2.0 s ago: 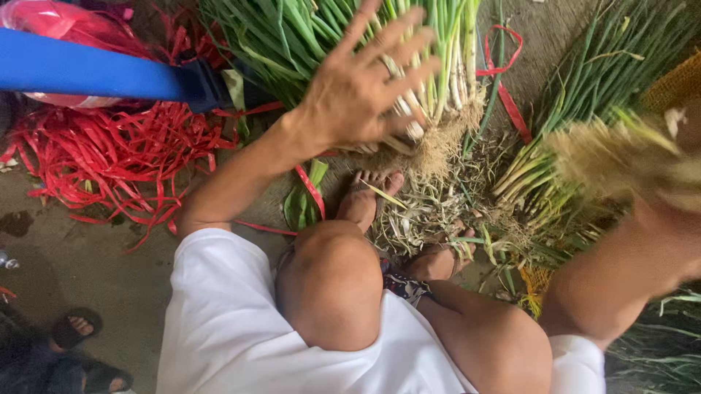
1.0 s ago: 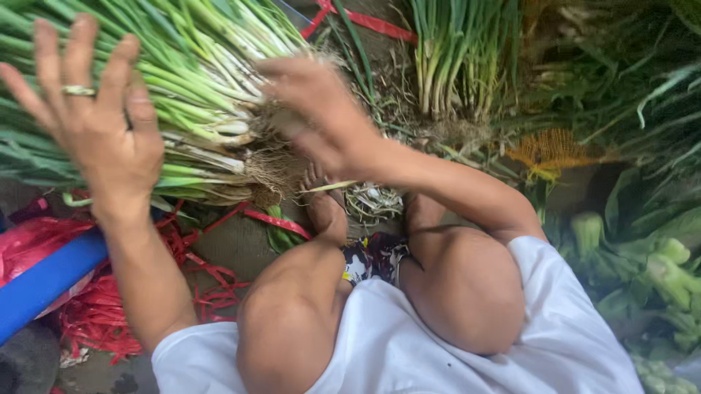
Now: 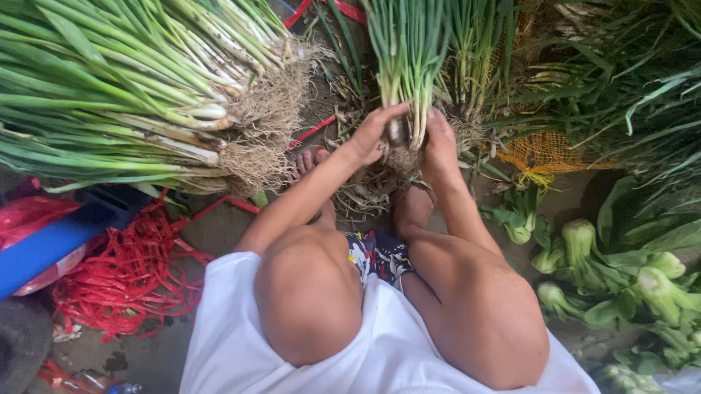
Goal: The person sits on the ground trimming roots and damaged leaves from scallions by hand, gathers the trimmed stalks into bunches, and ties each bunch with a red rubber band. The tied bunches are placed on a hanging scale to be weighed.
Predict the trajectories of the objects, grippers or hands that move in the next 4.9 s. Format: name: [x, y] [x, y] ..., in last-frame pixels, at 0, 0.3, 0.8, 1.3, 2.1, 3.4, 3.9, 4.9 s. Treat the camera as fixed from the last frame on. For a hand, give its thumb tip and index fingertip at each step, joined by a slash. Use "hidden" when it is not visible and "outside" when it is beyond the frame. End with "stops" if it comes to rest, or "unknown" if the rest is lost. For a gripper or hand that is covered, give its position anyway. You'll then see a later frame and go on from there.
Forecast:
bunch of scallions: [407, 66] [434, 57] [420, 38] [402, 43] [395, 47] [405, 42] [413, 33] [383, 42]
left hand: [408, 103]/[422, 96] [391, 97]/[408, 80] [390, 87]/[403, 79] [378, 80]/[404, 88] [375, 69]/[419, 69] [396, 84]/[399, 68] [403, 98]/[402, 72] [374, 83]/[374, 86]
right hand: [436, 106]/[418, 97] [472, 90]/[455, 81] [402, 77]/[406, 49] [389, 80]/[394, 85] [413, 91]/[410, 93] [409, 100]/[412, 84] [418, 80]/[428, 65] [381, 87]/[406, 75]

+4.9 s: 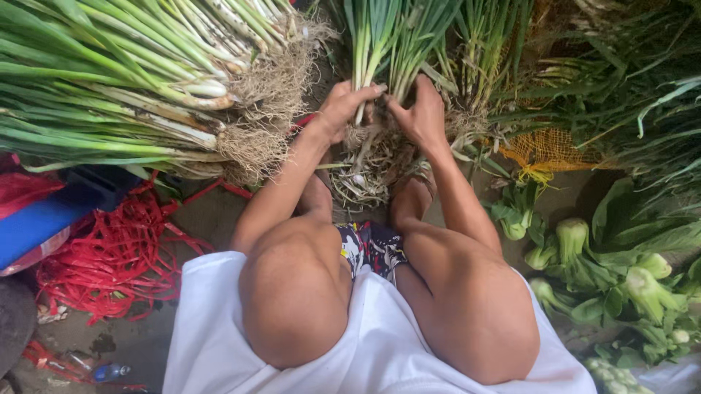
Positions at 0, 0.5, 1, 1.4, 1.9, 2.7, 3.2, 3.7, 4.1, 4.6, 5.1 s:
bunch of scallions: [392, 49] [479, 19] outside outside outside outside hidden hidden hidden hidden hidden
bunch of thin scallions: [484, 55] [484, 55] [484, 55] [484, 55] [484, 55] [484, 55] [484, 55] [484, 55] [500, 86] [395, 64] [387, 57]
left hand: [381, 86]/[380, 87] [385, 80]/[404, 81] [383, 62]/[411, 69] [283, 160]/[314, 157] outside outside outside outside [449, 171]/[464, 132] [395, 103]/[397, 80] [370, 86]/[383, 89]
right hand: [388, 90]/[411, 78] [470, 86]/[472, 73] [409, 98]/[412, 79] outside [61, 140]/outside [87, 90]/outside outside [474, 125]/[490, 110] [450, 107]/[482, 93] [400, 121]/[399, 124] [400, 81]/[409, 60]

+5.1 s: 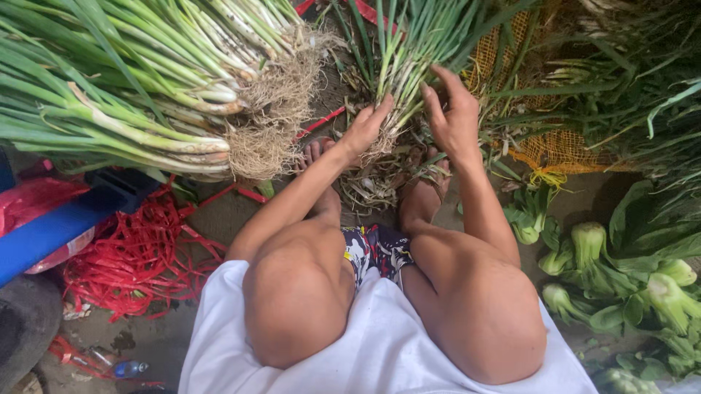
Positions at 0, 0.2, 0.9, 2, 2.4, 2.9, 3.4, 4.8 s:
bunch of thin scallions: [414, 66] [410, 61] [414, 58] [430, 60] [409, 57] [412, 54] [404, 40] [408, 35]
left hand: [393, 93]/[405, 95] [393, 87]/[403, 96] [406, 110]/[406, 89] [402, 98]/[403, 84] [391, 85]/[398, 75] [386, 89]/[394, 85] [379, 87]/[391, 84] [392, 93]/[391, 85]
right hand: [422, 87]/[431, 67] [419, 85]/[432, 68] [405, 100]/[422, 79] [402, 105]/[397, 99] [414, 91]/[418, 76] [415, 94]/[414, 97] [399, 93]/[406, 66] [414, 81]/[419, 75]

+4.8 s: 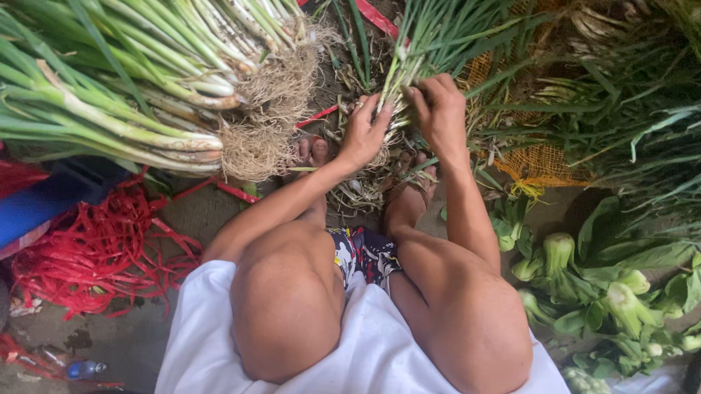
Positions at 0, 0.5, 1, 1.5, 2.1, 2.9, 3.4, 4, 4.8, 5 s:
bunch of thin scallions: [422, 55] [416, 55] [416, 54] [414, 61] [416, 57] [422, 61] [418, 60] [423, 65] [414, 78] [417, 78]
left hand: [389, 102]/[387, 94] [385, 96]/[383, 98] [384, 98]/[384, 92] [384, 99]/[386, 88] [382, 97]/[380, 85] [388, 104]/[388, 91] [381, 98]/[389, 88] [388, 102]/[389, 96] [371, 106]/[375, 100] [383, 108]/[378, 93]
right hand: [411, 92]/[415, 86] [426, 64]/[429, 47] [422, 72]/[426, 48] [425, 77]/[428, 52] [423, 89]/[424, 76] [414, 96]/[421, 79] [412, 92]/[414, 91] [408, 84]/[405, 84] unknown

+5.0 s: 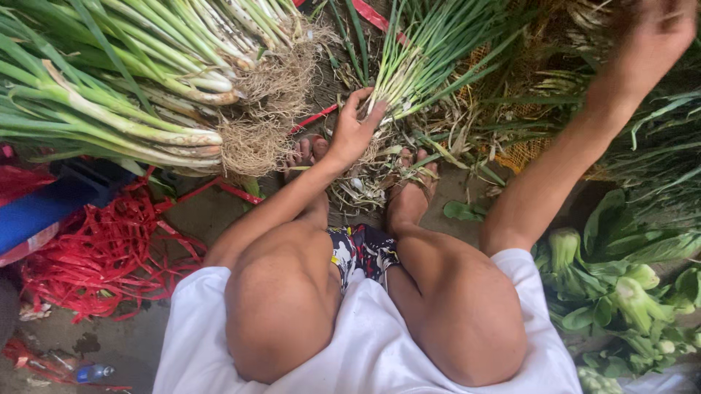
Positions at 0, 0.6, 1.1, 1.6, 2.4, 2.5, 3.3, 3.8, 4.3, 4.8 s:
bunch of thin scallions: [416, 71] [405, 72] [392, 74] [418, 93] [399, 87] [403, 80] [473, 40] outside outside hidden
left hand: [383, 102]/[378, 87] [383, 99]/[381, 89] [369, 95]/[370, 85] [402, 143]/[411, 133] [393, 141]/[403, 142] [394, 138]/[404, 138] [370, 164]/[384, 143] [141, 120]/[122, 86] [49, 62]/outside [56, 112]/[35, 63]

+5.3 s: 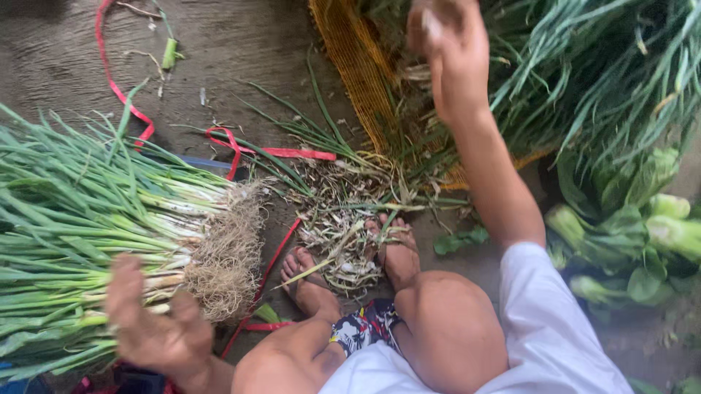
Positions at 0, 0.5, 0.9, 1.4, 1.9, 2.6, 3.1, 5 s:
bunch of scallions: hidden outside [310, 132] [311, 52] [49, 222] outside outside [106, 166]
left hand: [181, 288]/[139, 270] [318, 239]/[325, 210] [329, 167]/[333, 143] [274, 252]/[290, 206] [79, 287]/[76, 264] [58, 239]/[7, 209] [58, 242]/[42, 229] [153, 272]/[131, 241]
right hand: [433, 23]/outside outside [345, 194]/[332, 137] [357, 83]/[326, 84] [115, 229]/[63, 209] [81, 227]/[26, 186] [62, 212]/[15, 177] unknown

